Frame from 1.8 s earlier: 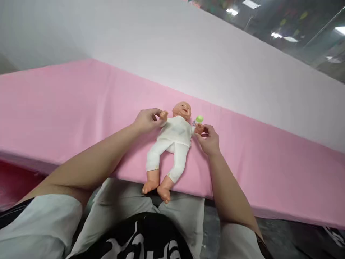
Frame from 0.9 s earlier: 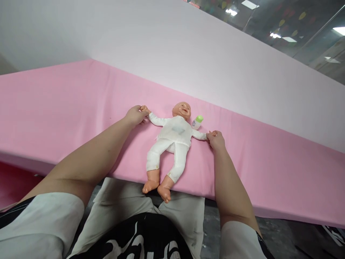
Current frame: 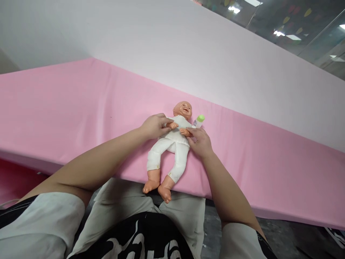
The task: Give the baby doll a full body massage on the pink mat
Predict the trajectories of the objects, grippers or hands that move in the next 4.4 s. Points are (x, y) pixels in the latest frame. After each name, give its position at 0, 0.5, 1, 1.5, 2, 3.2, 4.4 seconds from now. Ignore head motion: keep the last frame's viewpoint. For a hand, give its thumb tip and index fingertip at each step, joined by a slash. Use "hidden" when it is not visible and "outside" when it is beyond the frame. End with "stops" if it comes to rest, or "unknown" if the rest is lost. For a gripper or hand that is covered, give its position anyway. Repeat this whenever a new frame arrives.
left hand: (171, 128)/(173, 123) (149, 111)/(145, 106) (149, 112)/(149, 111) (166, 156)/(179, 147) (169, 135)/(171, 128) (166, 133)/(170, 133) (173, 159)/(175, 158)
right hand: (189, 137)/(187, 128) (209, 131)/(217, 130) (207, 135)/(213, 132) (212, 131)/(221, 129) (192, 129)/(189, 123) (200, 127)/(204, 121) (210, 129)/(216, 130)

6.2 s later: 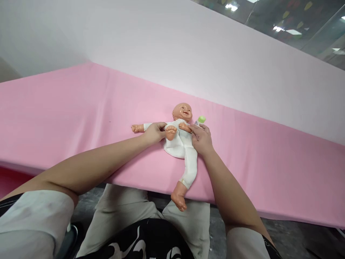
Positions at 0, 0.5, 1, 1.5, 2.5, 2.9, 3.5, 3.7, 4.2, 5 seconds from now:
left hand: (171, 135)/(169, 133) (176, 153)/(174, 152) (173, 141)/(172, 142) (169, 133)/(168, 134) (170, 138)/(168, 140) (169, 135)/(166, 137) (177, 168)/(170, 169) (178, 163)/(172, 165) (170, 136)/(169, 137) (177, 169)/(179, 168)
right hand: (193, 134)/(188, 126) (215, 128)/(216, 127) (212, 127)/(219, 124) (193, 132)/(192, 125) (202, 129)/(202, 122) (196, 131)/(194, 124) (212, 132)/(218, 130) (212, 128)/(219, 126) (193, 133)/(191, 125) (206, 136)/(210, 131)

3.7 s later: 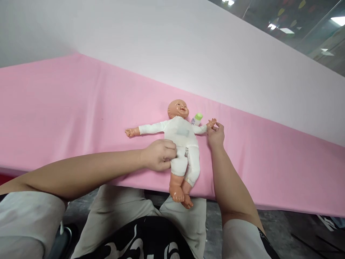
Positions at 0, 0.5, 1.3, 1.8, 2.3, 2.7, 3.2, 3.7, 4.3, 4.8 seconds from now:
baby doll in white outfit: (180, 140) (179, 140) (180, 140) (174, 137) (166, 133) stops
left hand: (175, 161)/(169, 163) (167, 133)/(165, 135) (174, 167)/(176, 165) (168, 129)/(167, 125) (163, 125)/(158, 116) (160, 128)/(149, 105) (166, 135)/(170, 122) (151, 111)/(144, 102) (165, 131)/(169, 119) (149, 111)/(143, 102)
right hand: (208, 125)/(215, 123) (189, 130)/(188, 122) (202, 134)/(206, 128) (188, 136)/(184, 128) (170, 163)/(158, 145) (171, 161)/(165, 154) (171, 151)/(168, 136) (154, 191)/(150, 179) (175, 142)/(174, 129) (156, 177)/(150, 168)

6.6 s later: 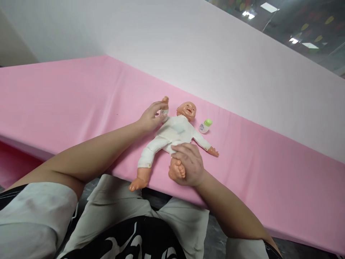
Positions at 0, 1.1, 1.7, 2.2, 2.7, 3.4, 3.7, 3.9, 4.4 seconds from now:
left hand: (167, 114)/(168, 107) (165, 113)/(163, 104) (173, 127)/(177, 118) unknown
right hand: (172, 168)/(170, 157) (161, 180)/(157, 169) (180, 150)/(180, 137) (158, 187)/(156, 176) (181, 148)/(180, 134) (157, 187)/(155, 176) (174, 162)/(169, 152) (183, 148)/(183, 135) (166, 171)/(160, 164)

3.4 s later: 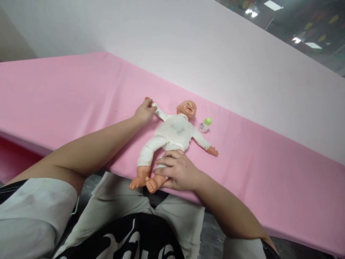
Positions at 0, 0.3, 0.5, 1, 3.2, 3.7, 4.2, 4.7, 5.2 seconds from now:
baby doll in white outfit: (175, 134) (175, 134) (175, 134) (175, 134) (171, 132) (172, 131) (178, 128) (182, 128) (180, 126)
left hand: (156, 104)/(153, 100) (168, 118)/(171, 109) (172, 128)/(178, 120) (159, 111)/(158, 102) unknown
right hand: (156, 185)/(154, 174) (173, 160)/(169, 150) (183, 146)/(182, 133) (165, 169)/(159, 162) (188, 137)/(193, 122) (184, 137)/(187, 125) (188, 134)/(190, 129) (181, 139)/(184, 135) (177, 145)/(186, 127)

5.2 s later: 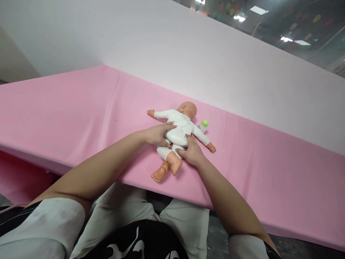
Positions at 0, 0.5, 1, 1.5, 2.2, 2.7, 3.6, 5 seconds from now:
baby doll in white outfit: (178, 131) (179, 132) (180, 132) (180, 132) (179, 133) (179, 134) (178, 138) (177, 138)
left hand: (169, 146)/(176, 126) (167, 148)/(178, 127) (170, 148)/(178, 128) (179, 132)/(177, 122) (180, 144)/(175, 146) (178, 141)/(174, 144) (180, 140)/(181, 137) (179, 142)/(182, 126)
right hand: (177, 149)/(184, 131) (184, 151)/(185, 133) (184, 149)/(186, 133) (182, 147)/(188, 128) (183, 146)/(180, 145) (184, 144)/(180, 143) (186, 141)/(184, 135) (183, 142)/(187, 129)

